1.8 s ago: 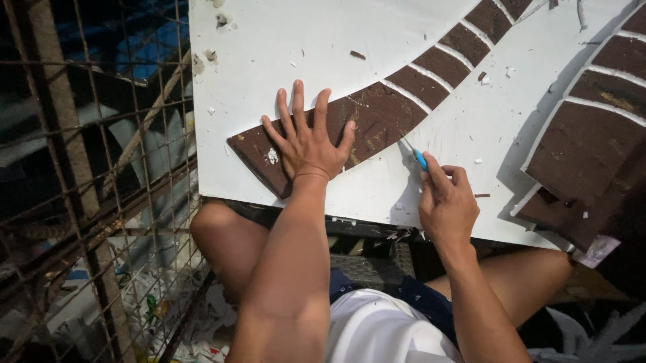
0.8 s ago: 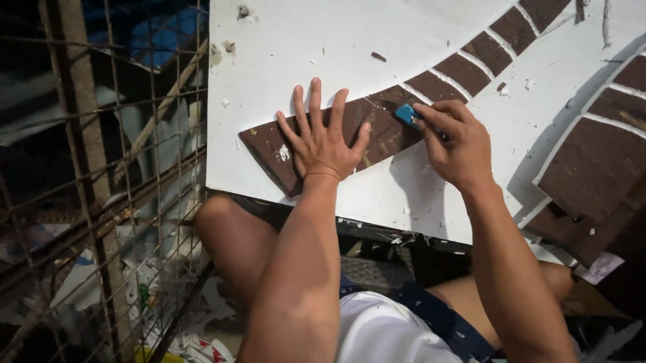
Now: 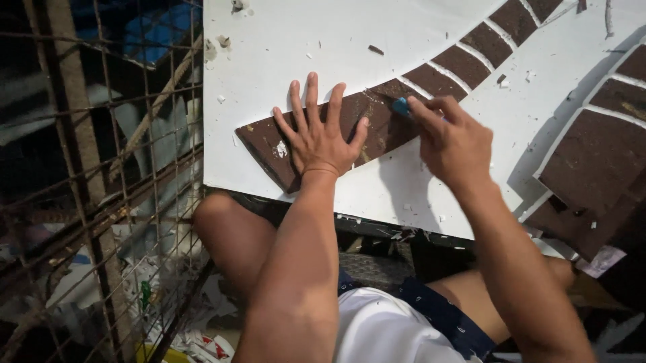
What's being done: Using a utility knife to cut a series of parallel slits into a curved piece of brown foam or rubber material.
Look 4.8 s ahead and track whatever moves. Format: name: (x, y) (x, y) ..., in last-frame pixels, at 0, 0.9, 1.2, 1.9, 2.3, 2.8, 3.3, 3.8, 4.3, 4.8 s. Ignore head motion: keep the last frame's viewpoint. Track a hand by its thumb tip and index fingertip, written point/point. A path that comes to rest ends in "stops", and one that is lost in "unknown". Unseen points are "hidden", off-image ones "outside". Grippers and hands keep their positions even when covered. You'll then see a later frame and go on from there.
blue utility knife: (402, 106) (417, 112) (422, 116) (428, 124) (431, 126) (436, 131) (439, 138) (440, 142) (454, 153) (395, 129)
right hand: (422, 121)/(410, 104) (440, 113)/(424, 109) (443, 117)/(427, 109) (453, 128)/(438, 118) (455, 133)/(441, 122) (460, 138)/(447, 128) (457, 144)/(447, 135) (459, 150)/(449, 139) (468, 161)/(462, 144) (407, 156)/(405, 133)

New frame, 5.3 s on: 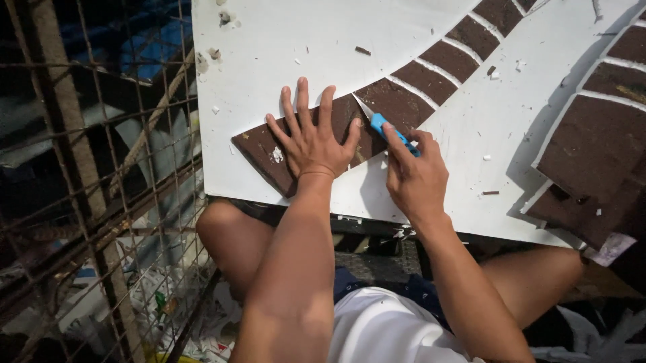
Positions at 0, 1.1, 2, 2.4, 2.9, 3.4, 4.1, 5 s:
blue utility knife: (380, 123) (391, 130) (404, 139) (410, 143) (416, 147) (426, 154) (427, 128) (396, 104)
right hand: (396, 148)/(386, 127) (405, 157)/(397, 133) (416, 165)/(411, 142) (420, 169)/(415, 147) (426, 175)/(423, 152) (435, 179)/(432, 159) (443, 149)/(438, 124) (425, 120)/(407, 102)

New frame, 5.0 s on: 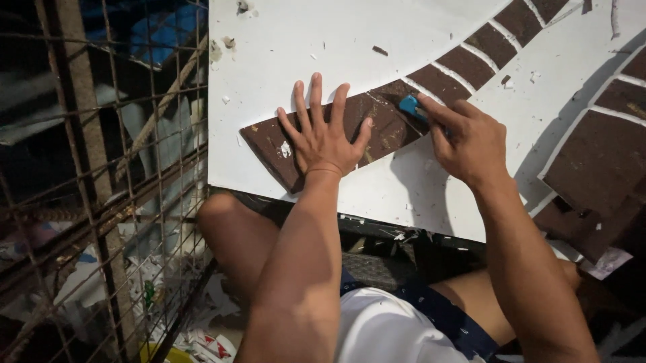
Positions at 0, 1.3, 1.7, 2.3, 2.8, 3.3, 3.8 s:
blue utility knife: (410, 105) (449, 122) (395, 123) (396, 124) (394, 122) (403, 124) (480, 85)
right hand: (438, 122)/(421, 103) (472, 146)/(463, 121) (413, 153)/(401, 130) (412, 154)/(402, 131) (410, 152)/(400, 128) (421, 157)/(409, 133) (480, 117)/(493, 91)

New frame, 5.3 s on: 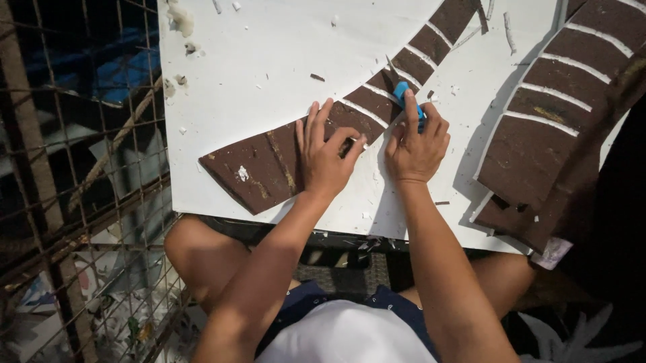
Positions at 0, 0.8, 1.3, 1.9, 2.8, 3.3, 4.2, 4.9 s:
blue utility knife: (402, 93) (402, 92) (402, 92) (403, 94) (338, 143) (343, 138) (352, 130) (354, 128)
long thin foam sliver: (353, 140) (218, 80) (214, 88) stops
left hand: (366, 138)/(356, 138) (243, 81)/(176, 56) (322, 122)/(313, 109) (322, 138)/(299, 115) stops
right hand: (404, 127)/(409, 92) (405, 130)/(409, 94) (404, 127)/(408, 92) (406, 125)/(408, 94) (355, 165)/(342, 145) (360, 160)/(348, 141) (375, 138)/(363, 126) (379, 132)/(364, 120)

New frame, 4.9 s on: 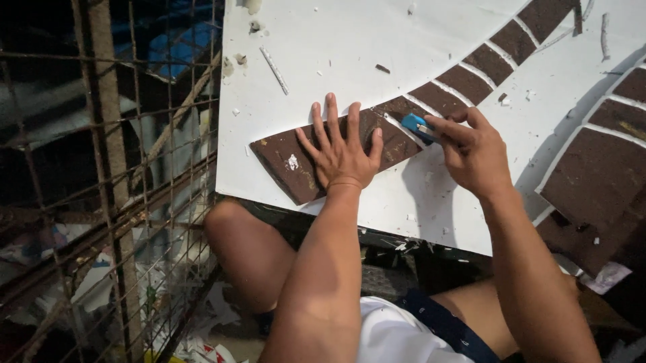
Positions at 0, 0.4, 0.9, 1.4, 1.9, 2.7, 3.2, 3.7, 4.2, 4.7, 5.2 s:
blue utility knife: (415, 124) (423, 140) (463, 114) (457, 109) (455, 108) (457, 108) (466, 107) (466, 106) (466, 123) (393, 161) (371, 150)
short brown foam sliver: hidden (380, 124) (381, 111) (381, 111) (378, 111) (391, 16) stops
left hand: (380, 131)/(358, 104) (380, 131)/(357, 103) (379, 131)/(359, 104) (392, 137)/(363, 101) (378, 96)/(369, 97) (340, 62)/(331, 32) (356, 142)/(333, 114) (351, 137)/(329, 116) (344, 134)/(326, 119) stops
right hand: (443, 132)/(428, 117) (445, 143)/(433, 129) (457, 129)/(481, 104) (449, 125)/(471, 99) (447, 126)/(470, 100) (453, 124)/(472, 100) (457, 122)/(482, 98) (456, 123)/(481, 100) (453, 135)/(469, 115) (397, 185)/(398, 155) (381, 172)/(376, 148)

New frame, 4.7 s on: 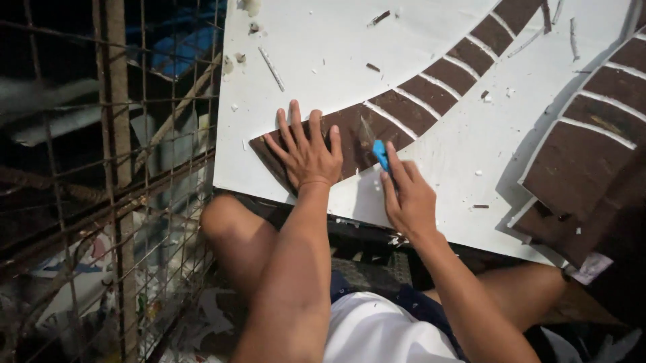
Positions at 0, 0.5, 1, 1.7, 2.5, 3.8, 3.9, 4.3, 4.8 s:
blue utility knife: (381, 151) (361, 142) (359, 138) (365, 139) (385, 154) (408, 177) (409, 178) (419, 186) (359, 142)
right hand: (385, 174)/(386, 146) (370, 163)/(365, 139) (370, 158)/(363, 135) (376, 157)/(370, 136) (395, 171)/(389, 152) (417, 192)/(411, 172) (419, 192)/(412, 172) (429, 198)/(421, 178) (370, 163)/(365, 139)

